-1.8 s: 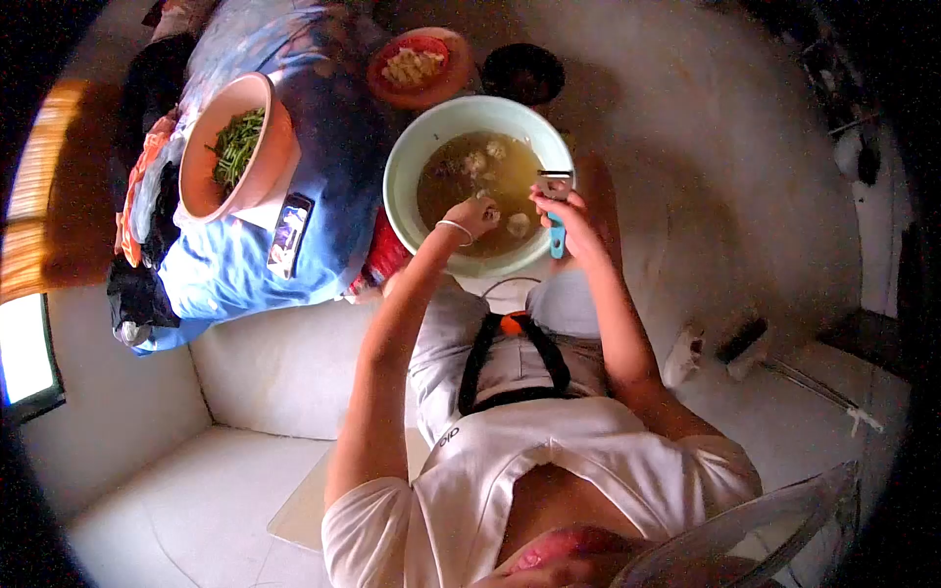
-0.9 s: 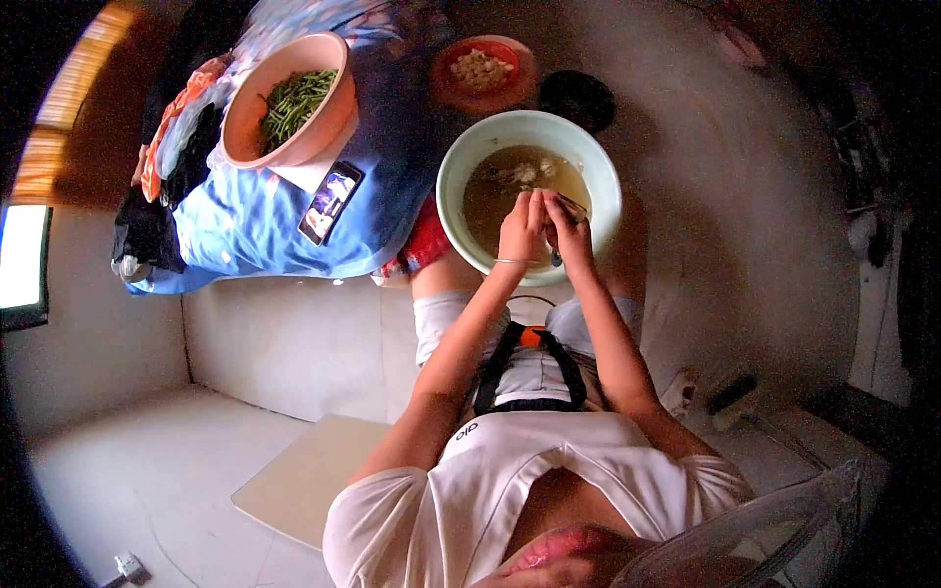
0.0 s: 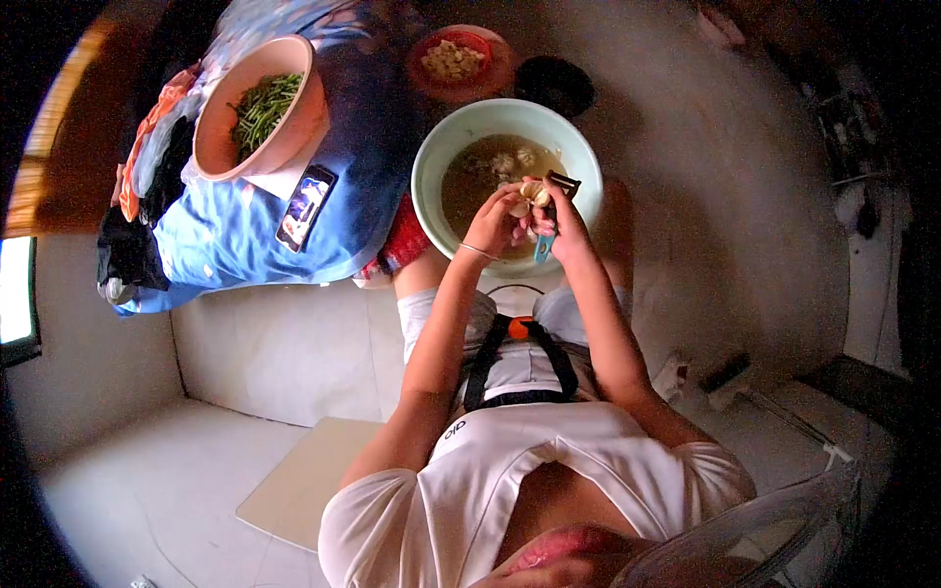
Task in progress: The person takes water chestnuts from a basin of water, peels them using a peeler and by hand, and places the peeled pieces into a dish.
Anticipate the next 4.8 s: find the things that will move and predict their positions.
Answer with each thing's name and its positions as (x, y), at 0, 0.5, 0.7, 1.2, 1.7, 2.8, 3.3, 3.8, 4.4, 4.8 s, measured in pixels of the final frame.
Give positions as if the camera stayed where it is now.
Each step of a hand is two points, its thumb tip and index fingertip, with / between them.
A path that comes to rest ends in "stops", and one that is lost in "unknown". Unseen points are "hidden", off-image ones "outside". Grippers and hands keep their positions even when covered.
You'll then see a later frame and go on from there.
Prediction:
pale water chestnut: (532, 196) (542, 199) (555, 182) (539, 190) (544, 195) (535, 205) (535, 203) (538, 205) (541, 207) (525, 215)
left hand: (512, 193)/(527, 185) (509, 195)/(526, 182) (508, 197)/(518, 181) (515, 196)/(516, 179) (524, 201)/(528, 186) (521, 219)/(520, 191) (521, 215)/(518, 189) (527, 217)/(522, 194) (523, 227)/(523, 205) (518, 225)/(517, 200)
right hand: (548, 177)/(527, 181) (566, 177)/(541, 172) (577, 174)/(554, 164) (527, 193)/(535, 176) (537, 199)/(537, 188) (529, 208)/(530, 196) (530, 205)/(533, 191) (531, 207)/(531, 195) (533, 213)/(534, 203) (529, 210)/(528, 204)

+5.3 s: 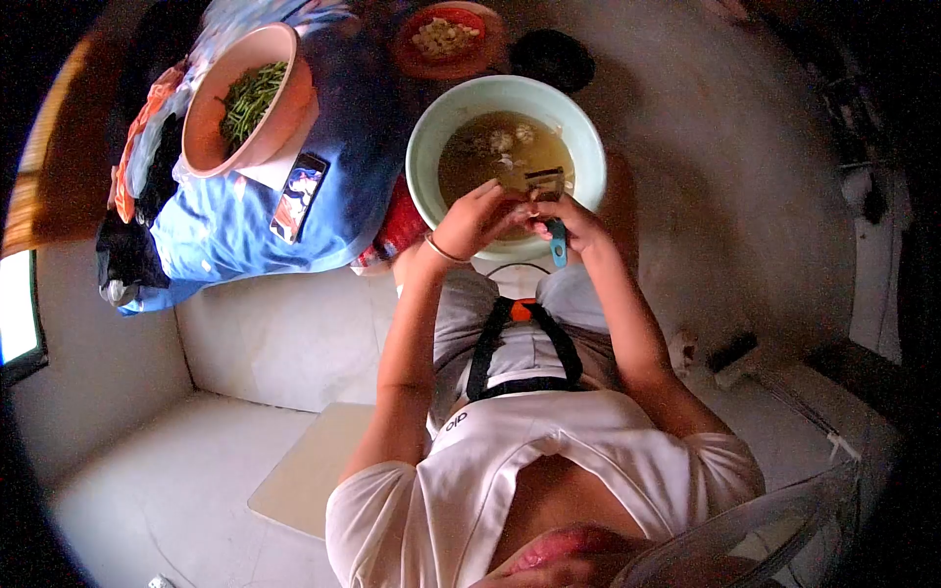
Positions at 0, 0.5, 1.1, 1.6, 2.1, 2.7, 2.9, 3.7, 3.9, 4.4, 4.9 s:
blue-handled peeler: (551, 210) (551, 213) (539, 208) (537, 213) (538, 214) (541, 203) (545, 200) (542, 199) (540, 198) (534, 200) (536, 207)
pale water chestnut: (529, 209) (525, 201) (507, 193) (516, 197) (522, 195) (522, 189) (525, 188) (522, 191) stops
left hand: (519, 212)/(520, 195) (519, 195)/(520, 186) (466, 168)/(486, 165) (507, 197)/(507, 188) (504, 188)/(508, 185) (502, 191)/(505, 177) (500, 189)/(507, 178) (493, 187)/(499, 180) (491, 185)/(499, 179) (484, 182)/(488, 182) (482, 178)/(485, 184)
right hand: (534, 201)/(524, 197) (533, 198)/(528, 190) (519, 191)/(513, 188) (519, 193)/(517, 189) (518, 192)/(518, 188) (514, 190)/(516, 183) (512, 188)/(520, 182) (506, 189)/(516, 183) stops

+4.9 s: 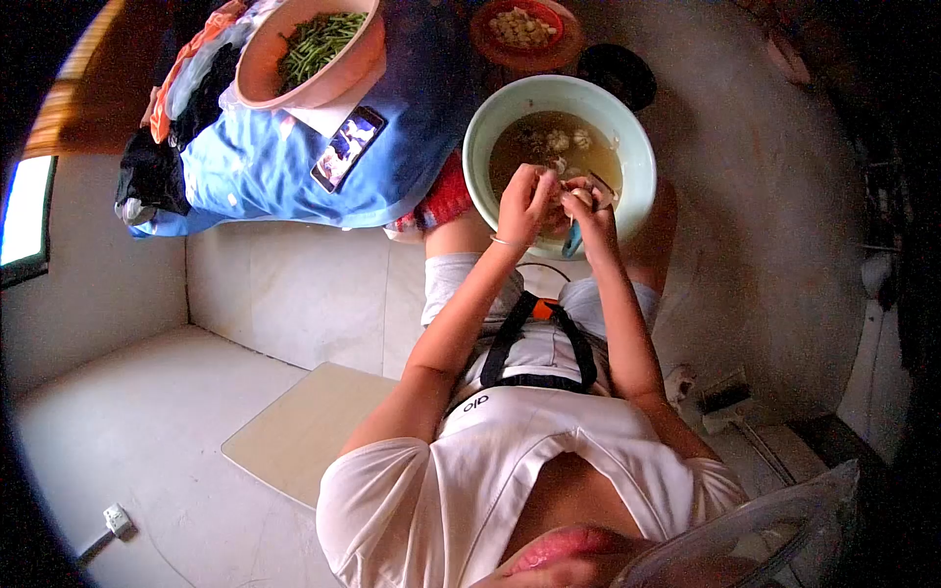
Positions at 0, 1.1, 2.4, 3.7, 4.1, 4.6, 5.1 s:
blue-handled peeler: (588, 210) (592, 214) (602, 209) (607, 208) (602, 196) (590, 195) (600, 209)
left hand: (544, 170)/(544, 176) (522, 166)/(541, 165) (548, 179)/(556, 185) (550, 184)/(553, 176) (568, 187)/(555, 177) (563, 189)/(553, 188) (552, 175)/(560, 179)
right hand: (564, 191)/(566, 183) (576, 189)/(572, 189) (581, 187)/(583, 184) (587, 182)/(583, 176) (580, 181)/(579, 181) (573, 178)/(577, 183) (597, 177)/(581, 178)

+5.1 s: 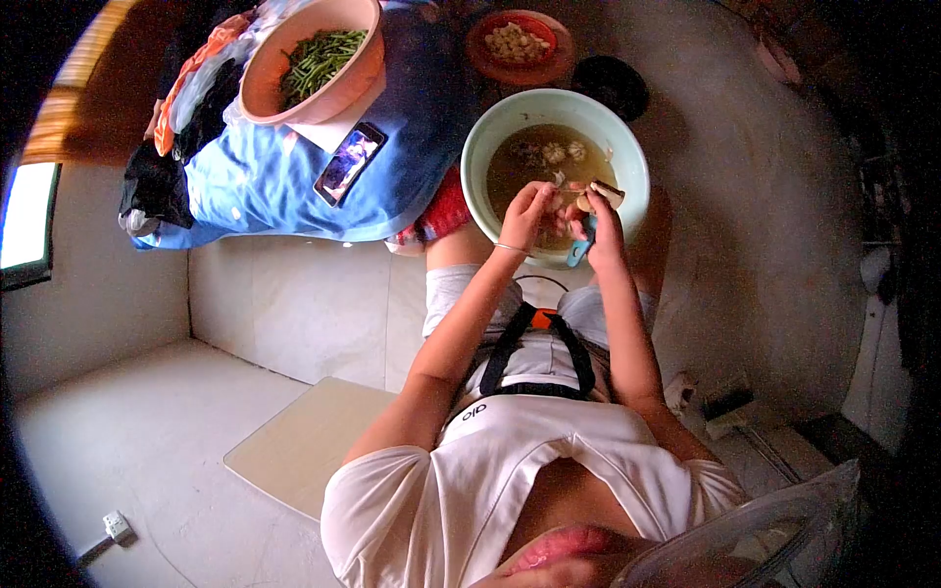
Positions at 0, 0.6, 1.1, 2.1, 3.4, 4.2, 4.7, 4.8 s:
pale water chestnut: (582, 203) (573, 207) (577, 207) (570, 221) (568, 210) (581, 205) (574, 216) (574, 216)
right hand: (591, 186)/(575, 188) (559, 200)/(564, 190) (562, 207)/(565, 194) (578, 211)/(564, 203) (571, 195)/(567, 196) (565, 192)/(566, 201) stops

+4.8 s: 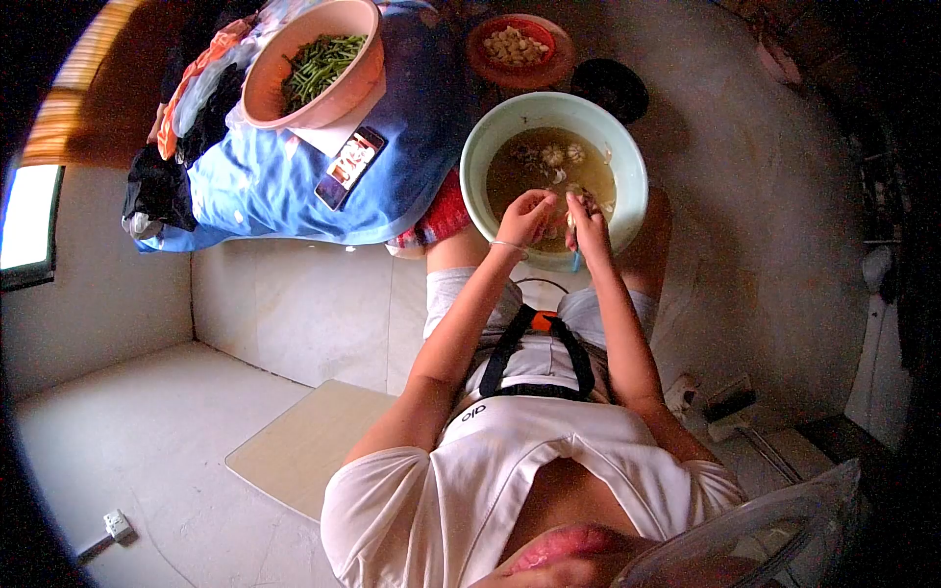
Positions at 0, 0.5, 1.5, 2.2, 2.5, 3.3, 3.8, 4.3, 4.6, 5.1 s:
pale water chestnut: (572, 218) (571, 217) (563, 218) (567, 211) (562, 212) (541, 210) (545, 209) (559, 206) (561, 209) (572, 212)
left hand: (549, 197)/(553, 197) (570, 219)/(571, 207) (559, 205)/(556, 204) (556, 206)/(562, 200) (563, 215)/(563, 205) (532, 186)/(536, 187) (521, 183)/(530, 178) (511, 181)/(515, 173) (508, 181)/(511, 170) (501, 179)/(506, 165)
right hand: (569, 190)/(568, 209) (570, 194)/(566, 216) (571, 205)/(560, 212) (575, 195)/(568, 206) (570, 197)/(563, 207) (558, 206)/(553, 196) (560, 205)/(552, 198) (564, 203)/(553, 199) (564, 204)/(555, 202) (577, 205)/(571, 202)

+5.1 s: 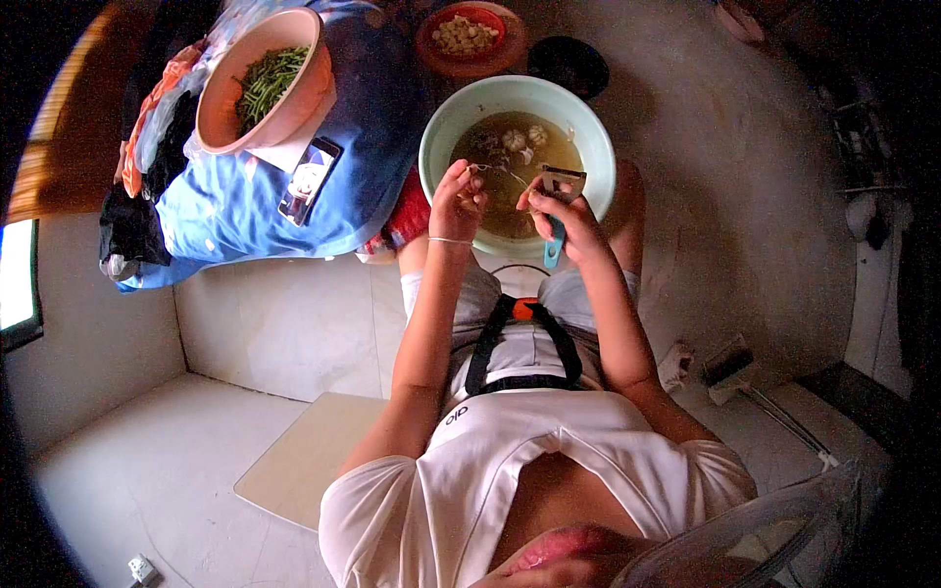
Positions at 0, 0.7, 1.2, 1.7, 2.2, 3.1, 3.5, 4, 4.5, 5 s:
blue-handled peeler: (557, 212) (568, 207) (555, 193) (526, 161) (526, 160) hidden hidden (546, 170) (549, 172) (540, 167)
left hand: (459, 172)/(463, 157) (494, 173)/(491, 169) (499, 182)/(497, 178) (512, 182)/(505, 175) (511, 163)/(499, 170) (508, 170)/(504, 170) (508, 196)/(505, 194) (511, 204)/(511, 201) (504, 203)/(505, 207) (505, 186)/(504, 182)
right hand: (539, 190)/(533, 188) (550, 179)/(541, 182) (528, 171)/(532, 179) (526, 165)/(531, 159) (516, 154)/(518, 154) (538, 169)/(534, 168) (542, 182)/(538, 176) (541, 172)/(543, 154) (547, 175)/(551, 161) (541, 176)/(550, 172)

